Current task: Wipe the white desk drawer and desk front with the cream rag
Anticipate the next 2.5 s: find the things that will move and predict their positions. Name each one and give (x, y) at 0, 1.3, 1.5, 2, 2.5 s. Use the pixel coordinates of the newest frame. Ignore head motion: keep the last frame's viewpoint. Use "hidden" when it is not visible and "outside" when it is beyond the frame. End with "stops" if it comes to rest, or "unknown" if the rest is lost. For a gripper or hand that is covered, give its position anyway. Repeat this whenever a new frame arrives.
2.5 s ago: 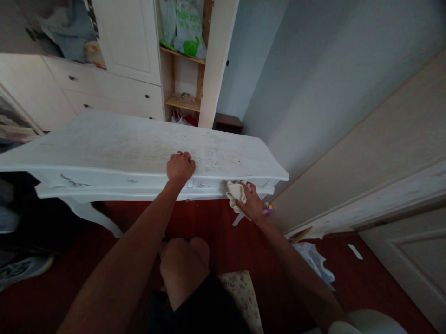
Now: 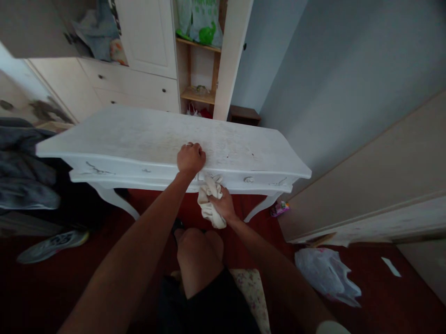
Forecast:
cream rag: hidden (251, 199) (269, 201) (240, 189) (281, 203)

